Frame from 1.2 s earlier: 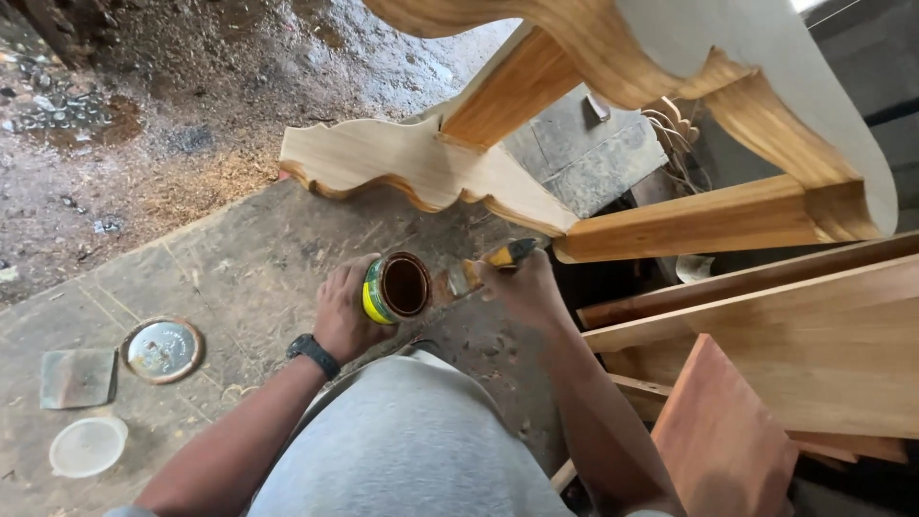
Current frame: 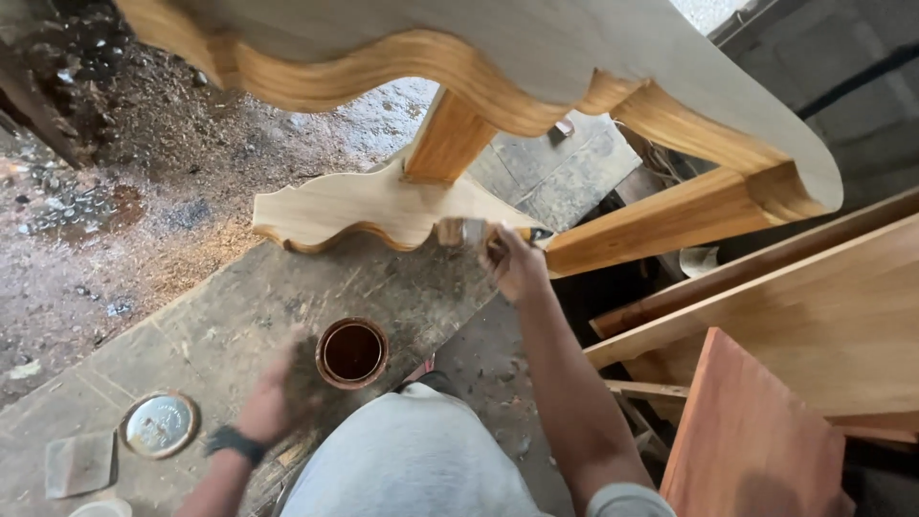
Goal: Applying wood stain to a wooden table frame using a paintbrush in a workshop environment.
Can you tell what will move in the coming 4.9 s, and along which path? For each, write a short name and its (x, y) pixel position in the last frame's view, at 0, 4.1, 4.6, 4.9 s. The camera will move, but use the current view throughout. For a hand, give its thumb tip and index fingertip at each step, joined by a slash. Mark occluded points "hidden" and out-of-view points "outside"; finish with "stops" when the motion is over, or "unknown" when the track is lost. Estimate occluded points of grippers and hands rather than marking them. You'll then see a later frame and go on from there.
paintbrush with yellow and black handle: (491, 233) (402, 166) (378, 179) (318, 166)
left hand: (326, 388)/(298, 328) outside outside unknown
right hand: (500, 225)/(496, 235) (390, 165)/(397, 175) (369, 165)/(380, 181) (312, 171)/(316, 173)

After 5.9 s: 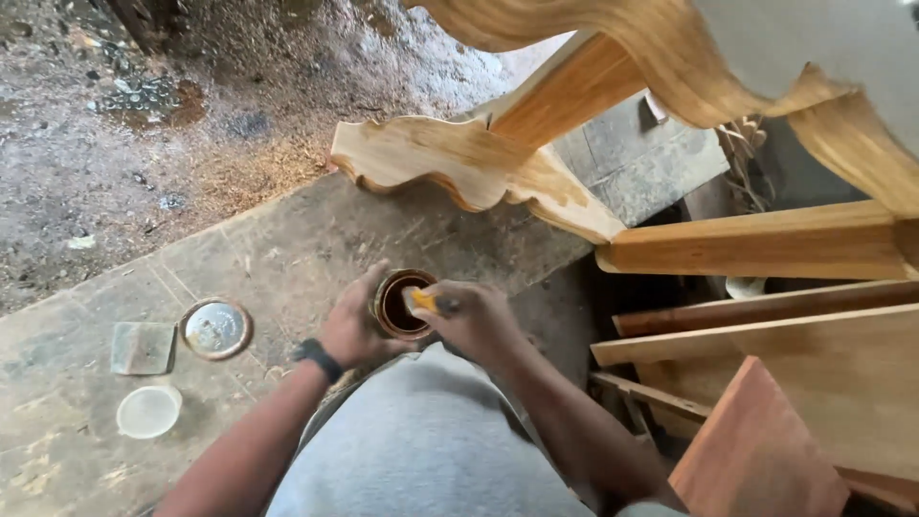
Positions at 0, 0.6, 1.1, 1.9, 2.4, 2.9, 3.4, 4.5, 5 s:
paintbrush with yellow and black handle: (428, 302) (504, 283) (506, 304) outside outside outside outside outside outside
open can of wood stain with yellow-green label: (405, 304) (429, 303) (451, 310) (404, 313) (396, 311) stops
left hand: (410, 347)/(383, 258) (428, 339)/(419, 264) (456, 343)/(444, 264) (405, 292)/(388, 231) outside outside outside outside outside
right hand: (421, 312)/(424, 290) (494, 286)/(497, 280) (506, 318)/(496, 303) outside outside outside outside outside outside

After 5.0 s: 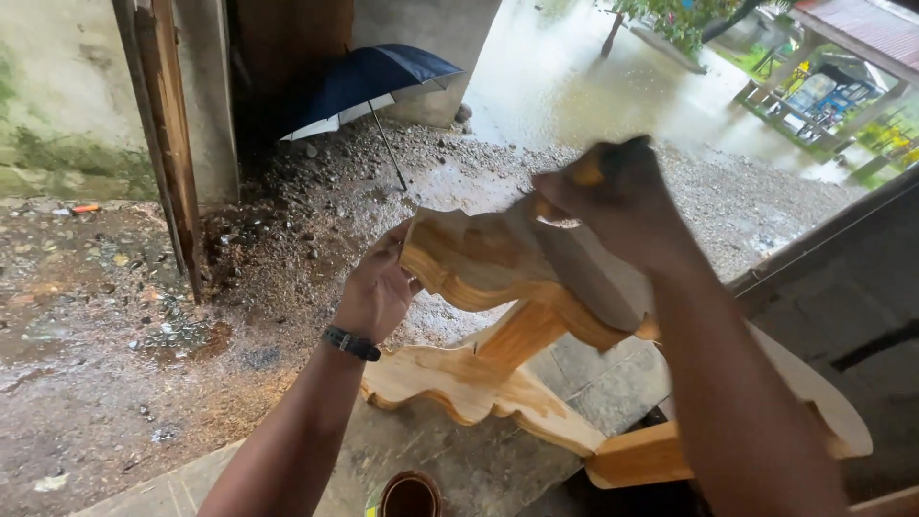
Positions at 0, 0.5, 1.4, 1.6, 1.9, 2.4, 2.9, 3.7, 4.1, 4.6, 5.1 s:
paintbrush with yellow and black handle: (577, 180) (511, 167) (595, 175) (541, 174) (569, 204) (617, 228) (633, 232) (572, 241) (557, 253) (536, 240) (588, 237)
left hand: (399, 246)/(425, 218) (409, 254)/(435, 223) (407, 257)/(426, 223) (407, 255)/(436, 225) (408, 259)/(436, 238) (398, 252)/(419, 222) (397, 247)/(423, 215) (401, 253)/(424, 213) (402, 254)/(427, 221) stops
right hand: (535, 186)/(547, 190) (490, 166)/(493, 171) (560, 191)/(558, 205) (513, 169)/(517, 188) (527, 208)/(527, 224) (576, 237)/(594, 238) (599, 235)/(609, 248) (544, 231)/(554, 232) (544, 243)/(550, 244) (519, 225)/(531, 233) (564, 231)/(571, 243)

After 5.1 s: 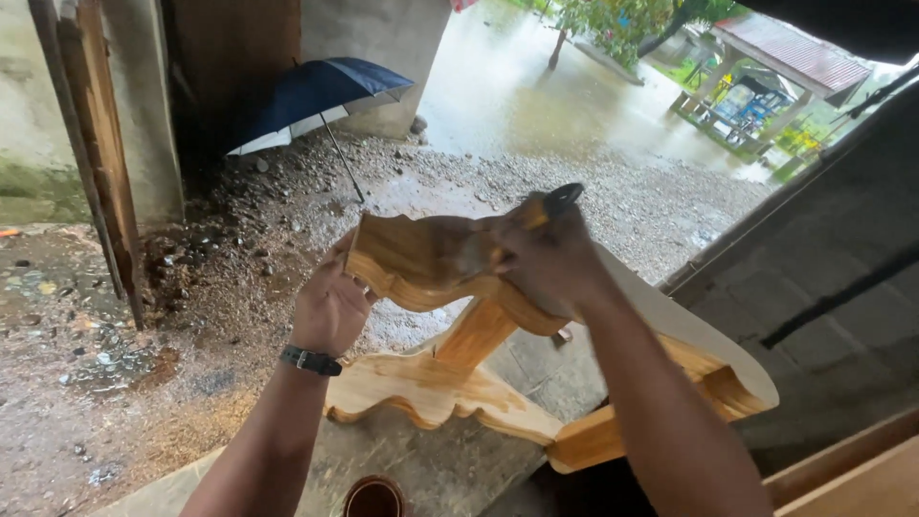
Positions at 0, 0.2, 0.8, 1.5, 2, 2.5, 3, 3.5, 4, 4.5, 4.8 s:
paintbrush with yellow and black handle: (517, 230) (553, 191) (509, 182) (498, 177) (516, 164) (613, 231) (642, 230) (600, 202) (560, 176) (599, 193) (648, 221)
left hand: (343, 257)/(369, 225) (343, 258)/(366, 228) (347, 257)/(370, 224) (346, 258)/(368, 224) (342, 261)/(363, 229) (345, 259)/(364, 224) (360, 264)/(379, 224) (354, 271)/(368, 242) (349, 265)/(373, 239) (361, 268)/(377, 233) (362, 281)/(374, 257)
right hand: (495, 225)/(502, 236) (530, 187)/(534, 199) (498, 178)/(501, 173) (480, 175)/(490, 163) (492, 159)/(495, 170) (613, 196)/(611, 207) (645, 217)/(642, 219) (596, 194)/(593, 211) (558, 165)/(551, 179) (588, 188)/(586, 195) (633, 222)/(640, 218)

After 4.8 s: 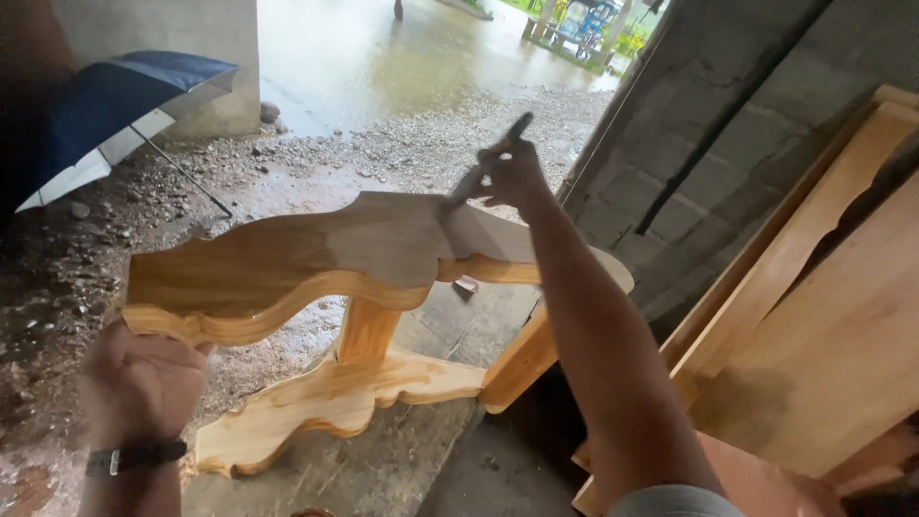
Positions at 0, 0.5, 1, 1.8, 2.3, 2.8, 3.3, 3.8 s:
paintbrush with yellow and black handle: (487, 162) (367, 144) (525, 186) (507, 199) (462, 326) (388, 471) (389, 470) (465, 408)
open can of wood stain with yellow-green label: outside outside outside outside outside outside (361, 492) (383, 457)
left hand: (158, 335)/(165, 301) (137, 323)/(163, 270) (134, 323)/(149, 273) (138, 330)/(150, 286) unknown
right hand: (473, 168)/(479, 162) (361, 141)/(360, 147) (513, 188)/(508, 180) (503, 209)/(510, 201) (450, 315)/(446, 322) (378, 479)/(381, 475) (374, 481)/(384, 490) (457, 405)/(463, 422)

